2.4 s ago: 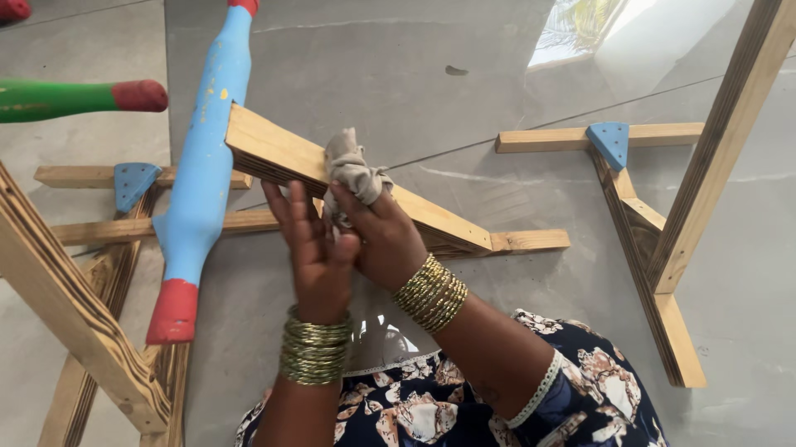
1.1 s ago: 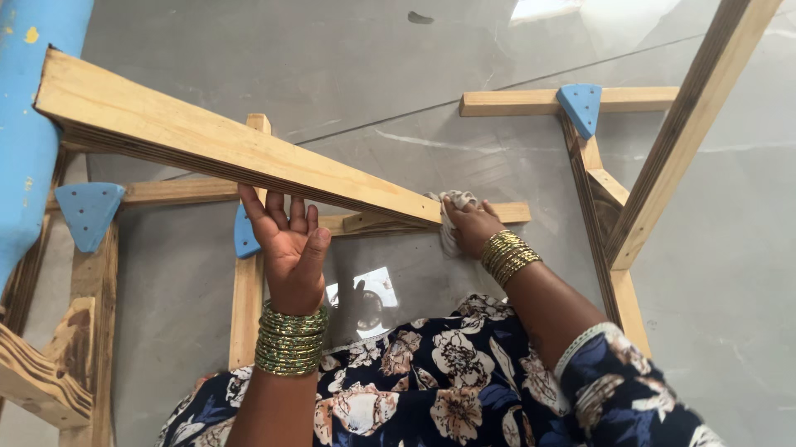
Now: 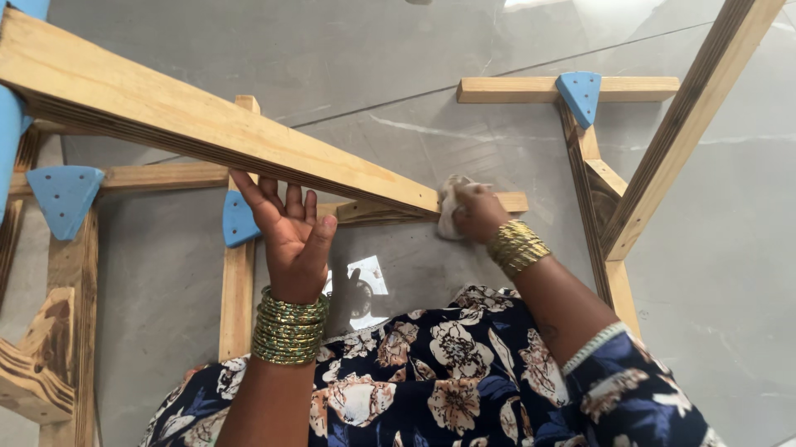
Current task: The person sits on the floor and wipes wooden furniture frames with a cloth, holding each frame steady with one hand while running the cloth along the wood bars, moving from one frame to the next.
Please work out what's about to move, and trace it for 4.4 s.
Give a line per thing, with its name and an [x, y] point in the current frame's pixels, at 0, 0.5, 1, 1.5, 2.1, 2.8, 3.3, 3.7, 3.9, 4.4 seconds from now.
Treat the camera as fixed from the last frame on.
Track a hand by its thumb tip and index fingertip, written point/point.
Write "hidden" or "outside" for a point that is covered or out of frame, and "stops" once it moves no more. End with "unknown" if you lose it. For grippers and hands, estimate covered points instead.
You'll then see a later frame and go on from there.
grey wiping cloth: [453, 204] [465, 212] [461, 208] [460, 202] [369, 211] [357, 202] [349, 196] stops
wooden frame with blue handlebar: [264, 147] [263, 146] [263, 141] [267, 140] [273, 138] [272, 137] [269, 131] [268, 126] [270, 127] [275, 127]
left hand: [331, 219]/[235, 171] [329, 217]/[235, 166] [335, 213]/[241, 165] [340, 213]/[245, 163] [333, 214]/[243, 160] [324, 214]/[255, 155] stops
right hand: [460, 211]/[453, 189] [474, 239]/[458, 214] [468, 233]/[453, 224] [455, 220]/[450, 193] [382, 235]/[373, 221] [341, 238]/[343, 226] [331, 231]/[331, 210] [319, 219]/[318, 193] [328, 251]/[329, 232] [308, 233]/[300, 198]

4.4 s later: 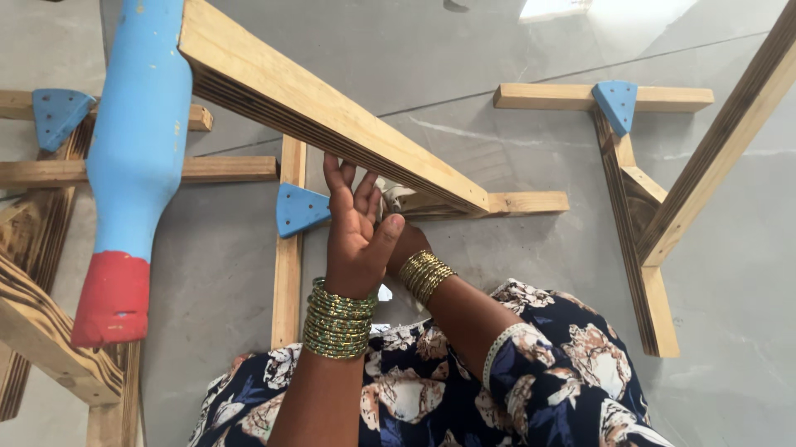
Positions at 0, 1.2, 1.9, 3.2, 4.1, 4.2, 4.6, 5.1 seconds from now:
grey wiping cloth: [394, 195] [463, 234] [477, 167] [483, 188] [510, 191] [554, 210] outside outside
wooden frame with blue handlebar: [348, 129] [359, 131] [352, 131] [353, 137] [391, 132] [429, 131] outside outside
left hand: [399, 216]/[327, 153] [406, 219]/[339, 154] [413, 227]/[342, 162] [416, 221]/[354, 159] [443, 258]/[392, 170] [485, 285]/[430, 178] outside/[787, 287] outside
right hand: [354, 235]/[348, 201] [483, 241]/[475, 240] [465, 210]/[469, 163] [487, 202]/[481, 176] [479, 229]/[496, 183] [511, 241]/[534, 193] [710, 337]/[783, 308] outside

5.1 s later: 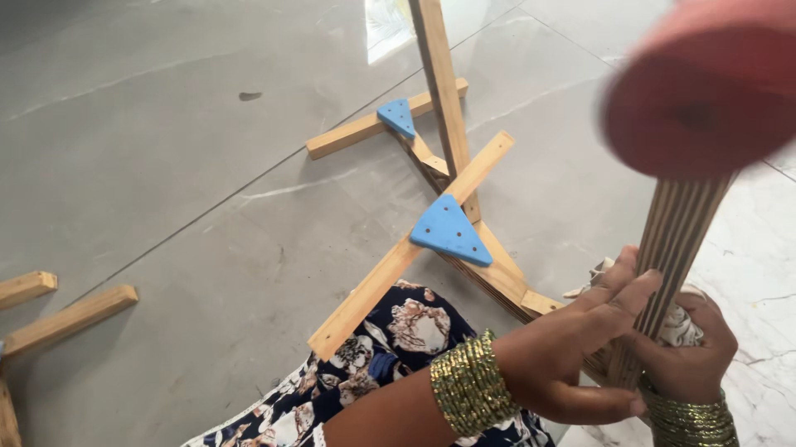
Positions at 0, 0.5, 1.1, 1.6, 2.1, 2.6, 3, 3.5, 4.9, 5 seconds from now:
grey wiping cloth: [669, 318] [702, 298] [716, 266] [596, 192] [579, 175] [472, 163] [191, 330] [114, 393] [256, 285] [259, 283]
wooden frame with blue handlebar: [665, 261] [721, 207] [738, 209] [596, 138] [578, 122] [521, 173] stops
wooden frame with green handlebar: [62, 323] [62, 323] [62, 323] [62, 323] [62, 323] [62, 323] [62, 323] [26, 342] [212, 162] [217, 168]
left hand: [640, 416]/[634, 285] [687, 315]/[682, 223] [637, 287]/[638, 229] [573, 261]/[563, 219] [557, 256]/[551, 212] [307, 305]/[296, 269] outside outside [200, 257]/[172, 260] [207, 250]/[180, 253]
right hand: [622, 324]/[659, 302] [645, 276]/[676, 274] [672, 246]/[712, 248] [561, 184]/[595, 179] [545, 168]/[583, 159] [457, 179]/[470, 161] [195, 345]/[186, 320] [114, 399]/[102, 379] [256, 295]/[256, 279] [258, 296]/[258, 279]

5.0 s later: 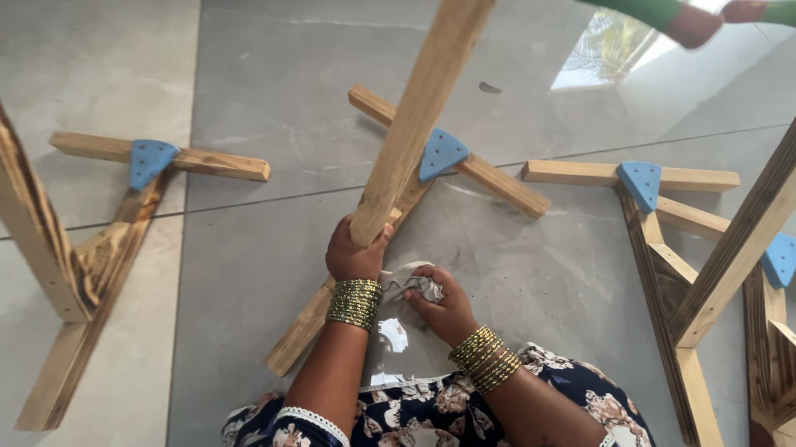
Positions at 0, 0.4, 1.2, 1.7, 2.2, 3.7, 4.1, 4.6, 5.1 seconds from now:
grey wiping cloth: [414, 284] [414, 290] [427, 229] [472, 61] [407, 191] [355, 230] [380, 151] [331, 273] [353, 323]
wooden frame with green handlebar: [405, 143] [400, 161] [414, 159] [421, 175] [434, 157] [429, 162] [420, 183] [414, 192] [418, 191]
left hand: [391, 229]/[366, 219] [390, 234]/[367, 224] [382, 260]/[349, 237] [389, 277]/[352, 247] [346, 255]/[342, 249] [341, 256]/[345, 250] [329, 256]/[339, 253] [291, 254]/[307, 244] [336, 246]/[352, 249]
right hand: [408, 297]/[415, 280] [408, 302]/[415, 286] [414, 249]/[434, 198] [409, 98]/[400, 81] [364, 230]/[348, 214] [349, 266]/[339, 256] [381, 178]/[374, 143] [320, 336]/[314, 316] [348, 357]/[341, 341]

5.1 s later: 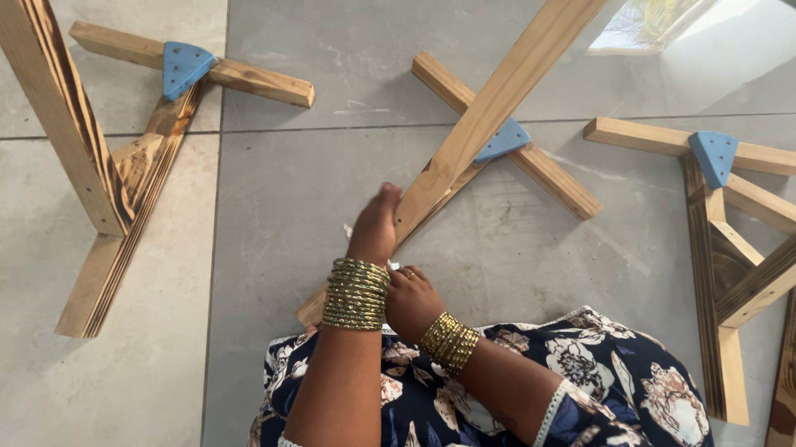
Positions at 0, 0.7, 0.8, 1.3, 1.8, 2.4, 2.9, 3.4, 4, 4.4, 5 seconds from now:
grey wiping cloth: [391, 266] [267, 303] [276, 330] [354, 225] [418, 262] [431, 229] [454, 205] [428, 233] [450, 181] [433, 159] [451, 203]
left hand: [389, 184]/[400, 190] [471, 226]/[441, 186] [464, 222]/[441, 183] [466, 218]/[445, 186] [416, 205]/[408, 191] [417, 206]/[401, 191] [420, 207]/[398, 190] [419, 213]/[393, 191] [422, 221]/[393, 189] [423, 221]/[393, 190] [417, 224]/[397, 187]
right hand: [383, 299]/[376, 283] [310, 329]/[293, 318] [313, 330]/[295, 318] [360, 254]/[356, 236] [418, 268]/[409, 266] [385, 266]/[391, 234] [473, 207]/[475, 186] [438, 242]/[436, 229] [457, 191]/[452, 177] [440, 195]/[428, 173] [453, 234]/[438, 201]

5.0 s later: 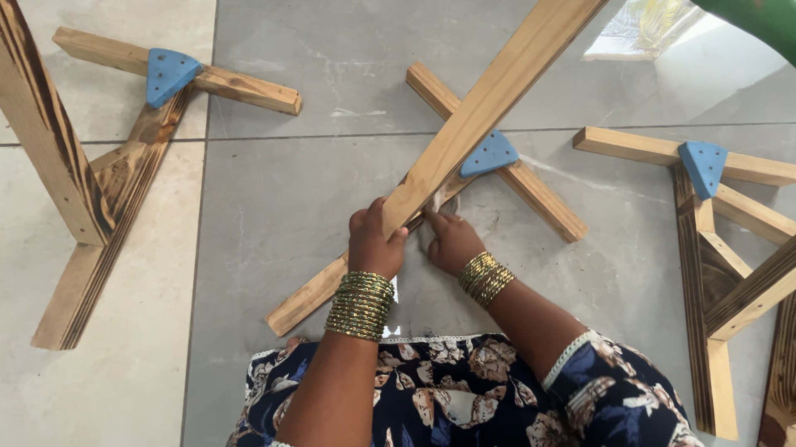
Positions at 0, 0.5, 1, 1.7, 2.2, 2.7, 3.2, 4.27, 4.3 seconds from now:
grey wiping cloth: [439, 211] [531, 123] [459, 190] outside outside [726, 47] outside [491, 100] [470, 129]
wooden frame with green handlebar: [458, 139] [460, 135] [471, 120] [473, 126] [481, 132] [482, 123] [478, 133] [483, 118] [485, 112]
right hand: [440, 242]/[426, 209] [540, 151]/[575, 105] [425, 220]/[427, 190] outside outside [759, 57]/outside outside [451, 167]/[456, 137] [441, 186]/[445, 160]

